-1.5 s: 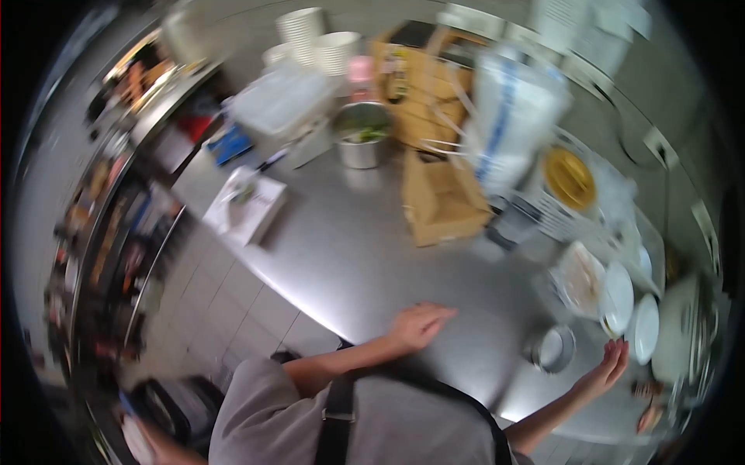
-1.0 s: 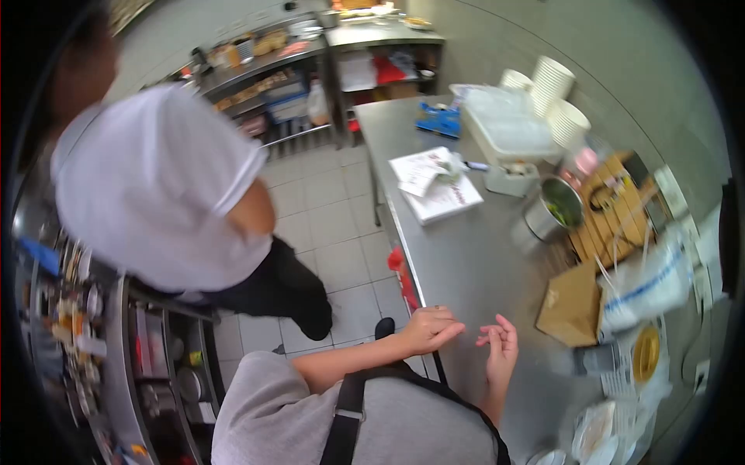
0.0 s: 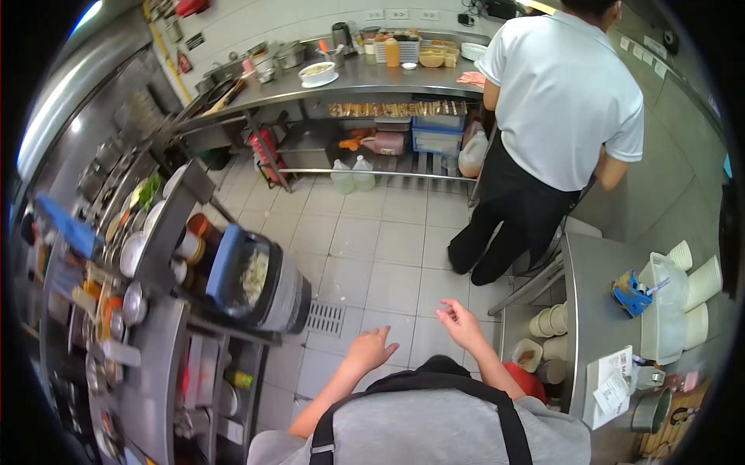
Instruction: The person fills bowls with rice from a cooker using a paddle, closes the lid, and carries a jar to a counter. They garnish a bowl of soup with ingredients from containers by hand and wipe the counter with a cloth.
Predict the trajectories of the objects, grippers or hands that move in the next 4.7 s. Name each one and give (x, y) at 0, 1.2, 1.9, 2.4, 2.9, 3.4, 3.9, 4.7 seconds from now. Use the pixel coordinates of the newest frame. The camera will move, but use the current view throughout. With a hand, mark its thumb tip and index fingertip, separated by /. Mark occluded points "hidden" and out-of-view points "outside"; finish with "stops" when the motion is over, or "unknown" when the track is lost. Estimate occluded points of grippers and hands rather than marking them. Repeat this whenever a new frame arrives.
pink cloth: (471, 79) (463, 67) (461, 66) (464, 75) stops
pinch of chopped green onions: hidden hidden hidden hidden hidden (340, 53) (320, 83) (433, 65)
left hand: (397, 343)/(387, 324) (404, 87)/(407, 85) (461, 75)/(463, 73) (348, 61)/(346, 62) (290, 82)/(286, 86) (286, 79)/(285, 81) (287, 78)/(286, 80) (293, 75)/(298, 81)
right hand: (440, 310)/(444, 299) (473, 76)/(480, 75) (462, 57)/(462, 49) (456, 63)/(457, 65) (461, 52)/(460, 52) (333, 36)/(332, 37) (314, 57)/(312, 59) (334, 59)/(336, 61)

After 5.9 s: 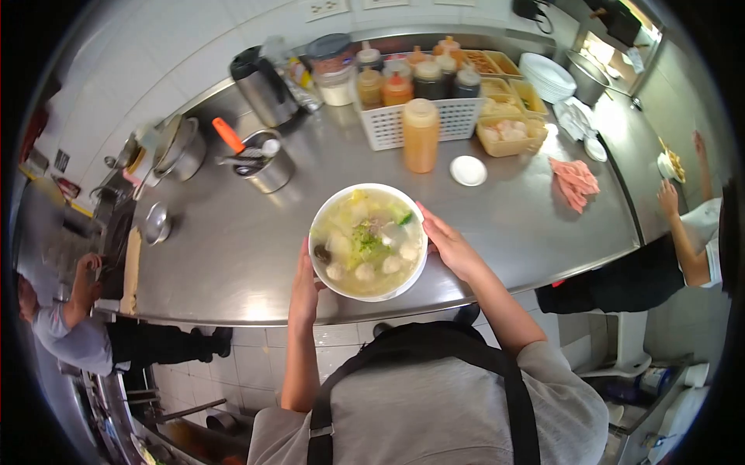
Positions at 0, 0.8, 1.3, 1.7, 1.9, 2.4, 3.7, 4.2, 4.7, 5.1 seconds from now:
white bowl of soup: (368, 242) (544, 212) stops
pink cloth: (573, 183) (573, 183) (579, 177) (585, 165) stops
pinch of fried brown garnish: hidden hidden hidden hidden hidden hidden (484, 65) (517, 65) (545, 200) (550, 206)
left hand: (305, 251)/(308, 236) (501, 209)/(487, 198) (467, 218)/(456, 210) (438, 257)/(426, 252) (438, 263)/(427, 258) (434, 265)/(427, 261) unknown
right hand: (425, 217)/(417, 203) (591, 198)/(571, 193) (580, 177)/(580, 173) (508, 66)/(505, 64) (481, 64)/(480, 63) (480, 70)/(477, 65) (482, 55)/(483, 58) (525, 59)/(521, 57) (563, 185)/(553, 183) (569, 193)/(563, 190)

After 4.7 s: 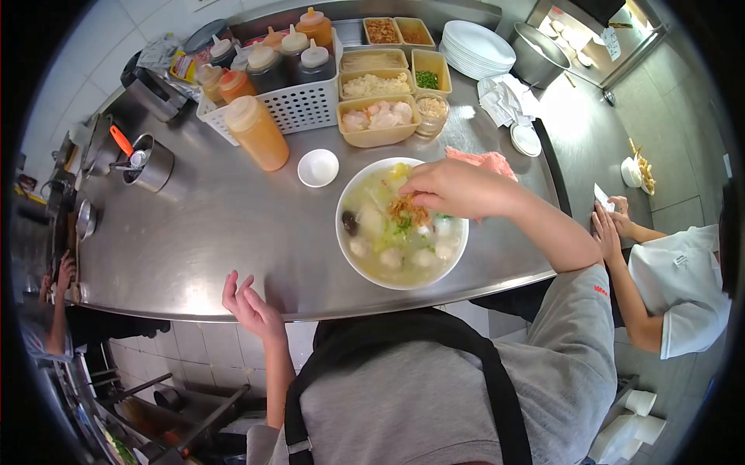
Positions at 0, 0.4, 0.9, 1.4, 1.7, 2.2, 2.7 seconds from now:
white bowl of soup: (402, 224) (402, 224) (402, 224) (402, 224) (402, 224) (402, 223) (458, 199)
pink cloth: (487, 166) (487, 166) (479, 179) (469, 185) (484, 179) stops
left hand: (245, 286)/(253, 277) (244, 288)/(249, 276) (333, 200)/(331, 170) (467, 172)/(462, 165) (383, 123)/(379, 108) (334, 210)/(343, 192) (395, 153)/(398, 141)
right hand: (417, 197)/(406, 192) (416, 211)/(409, 206) (493, 177)/(489, 167) (492, 173)/(493, 160) (497, 213)/(494, 193) (472, 217)/(466, 199) (529, 206)/(517, 187)

